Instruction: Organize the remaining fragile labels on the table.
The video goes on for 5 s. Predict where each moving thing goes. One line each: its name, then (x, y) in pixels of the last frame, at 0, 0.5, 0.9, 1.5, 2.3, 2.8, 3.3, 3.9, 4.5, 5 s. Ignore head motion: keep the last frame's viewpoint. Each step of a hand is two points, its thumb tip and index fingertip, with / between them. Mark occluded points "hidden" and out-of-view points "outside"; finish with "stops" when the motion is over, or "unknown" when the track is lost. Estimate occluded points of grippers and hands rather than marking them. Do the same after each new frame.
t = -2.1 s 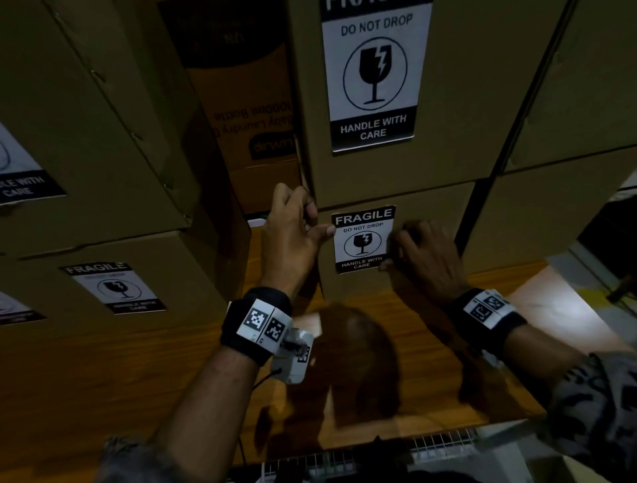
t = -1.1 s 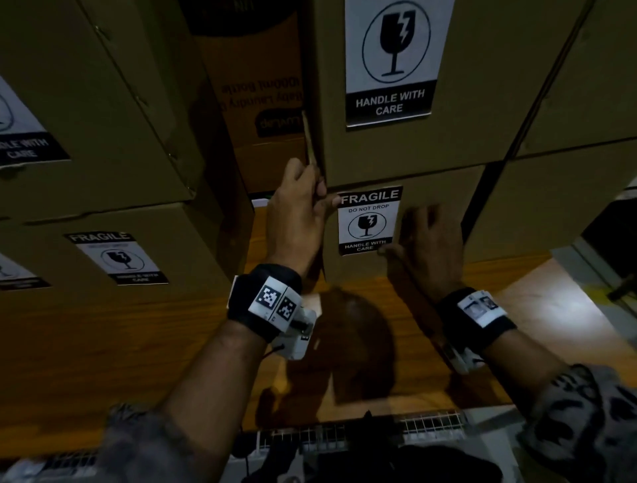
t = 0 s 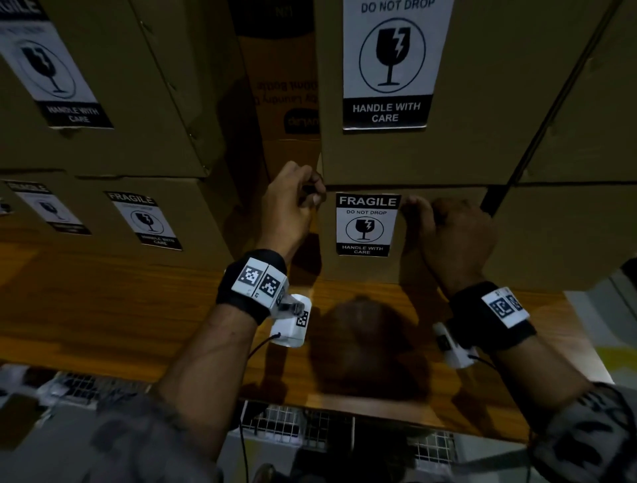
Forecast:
left hand: (313, 195)/(319, 190) (319, 213)/(315, 211) (341, 211)/(325, 220) (296, 252)/(286, 260) outside outside outside outside outside outside
right hand: (413, 196)/(428, 228) (390, 208)/(413, 238) (384, 216)/(418, 242) (332, 252)/(365, 271) (152, 344)/(167, 319) outside outside outside outside outside

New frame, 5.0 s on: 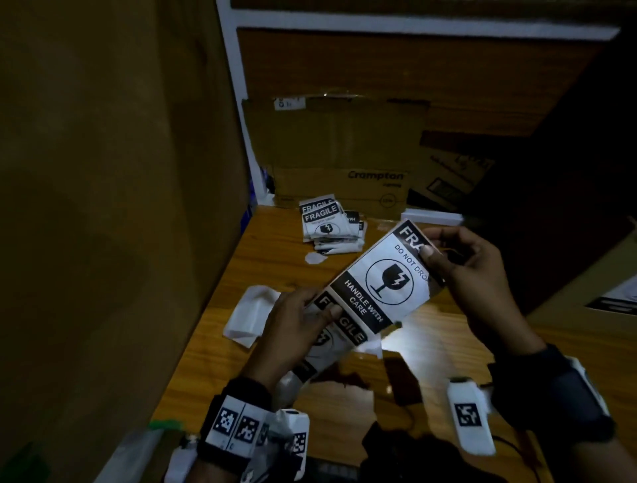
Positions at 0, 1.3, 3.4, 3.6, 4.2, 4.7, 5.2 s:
strip of fragile labels: (353, 307) (387, 308) (440, 278) (424, 280) (427, 290) (428, 297) (416, 256)
left hand: (339, 303)/(340, 292) (394, 284)/(402, 271) (407, 203)/(407, 193) (407, 197)/(404, 198) (443, 205)/(440, 217) (440, 211)/(444, 222) (397, 183)/(402, 191)
right hand: (424, 247)/(424, 234) (422, 270)/(418, 269) (460, 213)/(469, 178) (439, 227)/(439, 191) (454, 220)/(457, 202) (473, 226)/(477, 219) (479, 214)/(481, 184)

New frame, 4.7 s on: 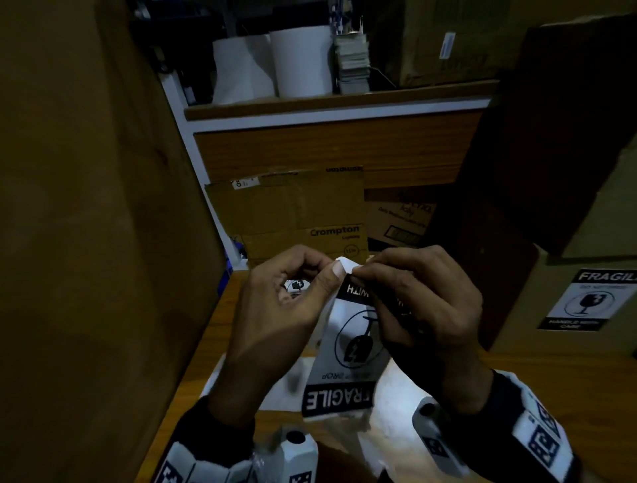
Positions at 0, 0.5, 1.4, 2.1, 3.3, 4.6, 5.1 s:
strip of fragile labels: (348, 344) (333, 307) (348, 343) (318, 303) (309, 258) (278, 282) (289, 279)
left hand: (336, 269)/(339, 278) (300, 251)/(304, 257) (310, 268)/(320, 261) (268, 256)/(267, 245) (297, 275)/(281, 262) (317, 317)/(309, 296) (334, 312)/(323, 299)
right hand: (367, 277)/(369, 271) (368, 267)/(365, 243) (357, 274)/(356, 269) (334, 255)/(331, 222) (325, 247)/(330, 267) (356, 264)/(362, 278) (369, 249)/(374, 261)

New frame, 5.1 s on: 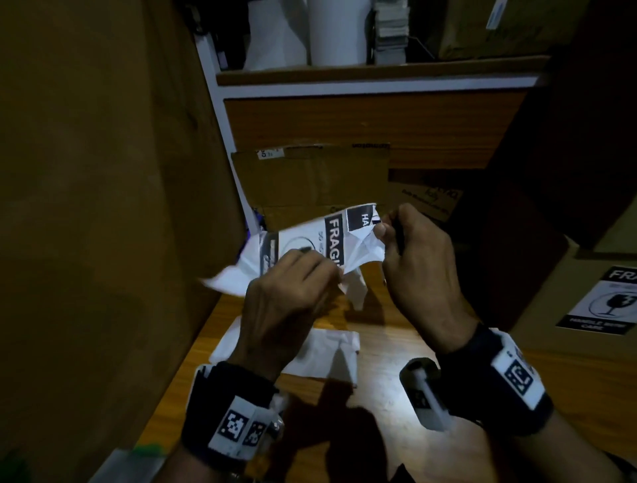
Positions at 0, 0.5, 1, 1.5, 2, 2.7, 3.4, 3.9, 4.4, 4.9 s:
strip of fragile labels: (304, 244) (329, 243) (332, 258) (326, 266) (338, 273) (313, 253) (274, 268) (286, 274) (289, 307) (311, 328)
curled white label scrap: hidden hidden hidden hidden hidden (468, 213) (447, 318) (429, 409) stops
left hand: (345, 280)/(336, 267) (352, 212)/(333, 211) (356, 233)/(335, 232) (353, 233)/(341, 226) (370, 226)/(350, 238) (290, 245)/(290, 250) (271, 234)/(275, 245) (277, 221)/(290, 215) (319, 257)/(320, 262) (337, 263)/(338, 249)
right hand: (386, 223)/(390, 234) (394, 213)/(389, 206) (417, 215)/(403, 197) (377, 216)/(377, 199) (388, 200)/(389, 212) (526, 178)/(515, 185) (476, 208)/(484, 199) (404, 226)/(409, 224) (329, 246)/(328, 253) (347, 242)/(349, 262)

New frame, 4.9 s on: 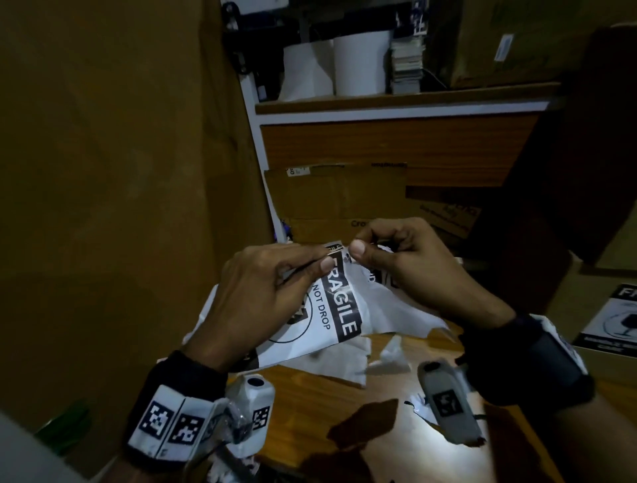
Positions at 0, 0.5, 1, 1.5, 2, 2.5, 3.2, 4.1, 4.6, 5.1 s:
strip of fragile labels: (314, 314) (198, 320) (236, 448) outside outside outside (140, 476) (349, 413) (393, 329) (397, 318)
partial fragile label with backing: hidden (465, 255) (440, 378) (382, 332) (398, 275) (378, 359) (366, 346) (391, 283) (365, 373) (365, 373)
left hand: (336, 260)/(340, 251) (168, 251)/(184, 251) (200, 378)/(206, 366) (161, 394)/(169, 396) (101, 410)/(119, 400) (113, 404)/(120, 404) (120, 386)/(127, 381) (385, 344)/(372, 272) (408, 275)/(408, 258) (411, 252)/(407, 261)
right hand: (348, 246)/(349, 262) (474, 224)/(463, 235) (466, 331)/(459, 351) (421, 344)/(418, 311) (446, 331)/(440, 364) (458, 388)/(445, 359) (416, 362)/(417, 341) (430, 300)/(430, 280) (471, 257)/(484, 257) (501, 248)/(489, 246)

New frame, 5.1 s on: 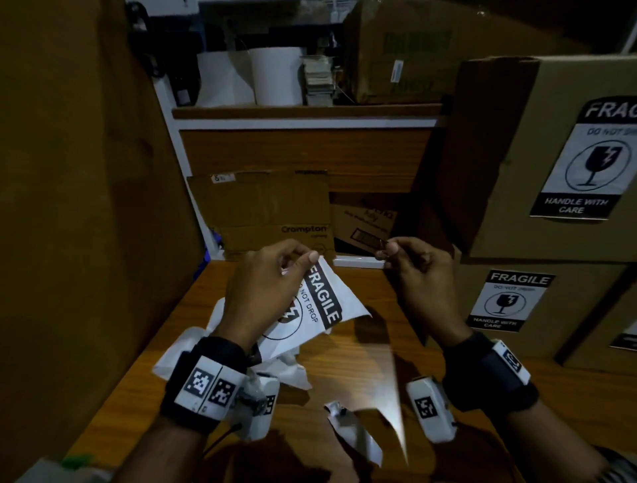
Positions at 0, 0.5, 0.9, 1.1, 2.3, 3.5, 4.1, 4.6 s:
strip of fragile labels: (302, 314) (297, 317) (301, 323) (303, 317) (314, 369) stops
left hand: (313, 250)/(312, 259) (310, 254)/(313, 268) (314, 263)/(316, 263) (314, 258)/(316, 259) (375, 261)/(374, 268) (379, 278)/(381, 277) (356, 278)/(358, 281) (335, 266)/(338, 262)
right hand: (392, 243)/(383, 242) (397, 266)/(394, 269) (393, 267)/(404, 254) (398, 254)/(395, 251) (398, 257)/(392, 248) (395, 264)/(381, 254) (372, 281)/(367, 257) (368, 297)/(357, 283)

